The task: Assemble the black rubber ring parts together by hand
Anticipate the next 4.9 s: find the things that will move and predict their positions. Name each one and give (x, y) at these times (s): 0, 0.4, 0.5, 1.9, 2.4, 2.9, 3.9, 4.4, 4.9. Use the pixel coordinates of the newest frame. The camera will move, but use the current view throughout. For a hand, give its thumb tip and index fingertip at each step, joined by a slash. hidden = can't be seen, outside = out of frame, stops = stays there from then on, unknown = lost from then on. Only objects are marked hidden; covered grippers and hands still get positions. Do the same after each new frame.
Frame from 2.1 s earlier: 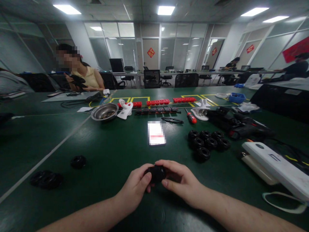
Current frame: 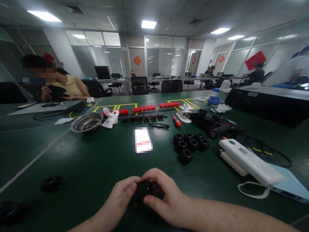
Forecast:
black ring-shaped threaded fitting: (142, 191) (142, 185) (144, 182) hidden hidden (142, 178) (141, 181) (140, 181) (144, 176)
left hand: (138, 181)/(144, 190) (138, 181)/(142, 177) (141, 185)/(142, 175) unknown
right hand: (147, 200)/(142, 182) (141, 202)/(143, 176) (145, 195)/(143, 175) unknown

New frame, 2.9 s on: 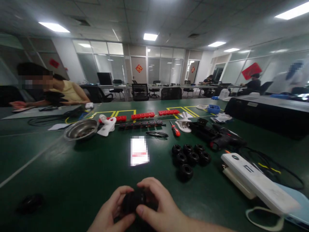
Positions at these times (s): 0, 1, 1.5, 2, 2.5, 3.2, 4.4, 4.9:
black ring-shaped threaded fitting: (134, 202) (131, 207) (131, 207) (136, 200) (135, 206) (134, 205) (133, 208) (131, 216)
left hand: (137, 211)/(133, 193) (129, 217)/(126, 207) (126, 200)/(128, 196) (132, 210)/(133, 205) (127, 201)/(129, 198) (127, 205)/(129, 201) (126, 198)/(128, 221) (123, 200)/(124, 230)
right hand: (138, 212)/(137, 189) (136, 214)/(138, 186) (140, 217)/(127, 203) (139, 209)/(135, 189) (139, 216)/(134, 200) (138, 214)/(138, 187) (139, 216)/(128, 199) (138, 229)/(136, 222)

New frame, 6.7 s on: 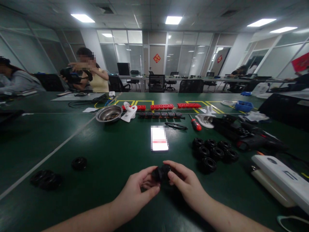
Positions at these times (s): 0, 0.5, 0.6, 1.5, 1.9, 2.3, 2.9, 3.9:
black ring-shaped threaded fitting: (162, 174) (161, 181) (161, 181) (161, 177) (161, 181) (164, 178) (160, 193) (162, 184)
left hand: (160, 187)/(159, 169) (155, 178)/(155, 193) (155, 179)/(156, 188) (153, 172)/(156, 180) (154, 171)/(153, 176) (158, 186)/(160, 170) (154, 174)/(151, 197) (160, 188)/(156, 191)
right hand: (167, 173)/(163, 164) (165, 188)/(161, 171) (166, 191)/(160, 172) (168, 183)/(161, 167) (167, 188)/(158, 173) (165, 181)/(165, 172) (166, 204)/(158, 188) (166, 194)/(163, 177)

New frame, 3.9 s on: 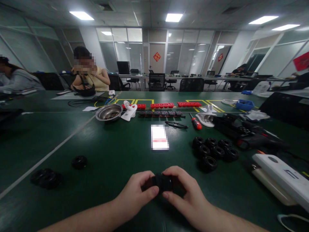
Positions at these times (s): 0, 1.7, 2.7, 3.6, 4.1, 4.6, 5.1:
black ring-shaped threaded fitting: (163, 182) (156, 195) (155, 188) (160, 183) (159, 189) (159, 184) (160, 186)
left hand: (161, 187)/(156, 190) (165, 206)/(164, 192) (161, 191)/(154, 180) (161, 187)/(158, 182) (153, 175)/(154, 197) (164, 195)/(162, 188) (155, 179)/(150, 190)
right hand: (166, 193)/(164, 176) (183, 191)/(175, 177) (167, 197)/(158, 182) (168, 184)/(163, 177) (164, 202)/(158, 178) (166, 183)/(161, 174) (165, 197)/(160, 176)

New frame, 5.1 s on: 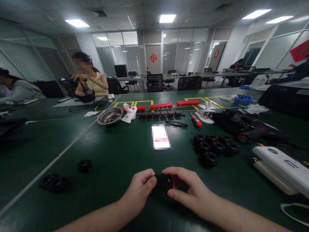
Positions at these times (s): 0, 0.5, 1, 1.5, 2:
black ring-shaped threaded fitting: (163, 183) (164, 183) (168, 182) (195, 211) (240, 172)
left hand: (158, 176)/(154, 188) (156, 177)/(156, 177) (168, 198)/(171, 183) (167, 205)/(171, 179) (169, 207)/(172, 181)
right hand: (168, 193)/(162, 173) (169, 193)/(165, 176) (168, 188)/(163, 177) (197, 225)/(186, 206) (234, 172)/(233, 164)

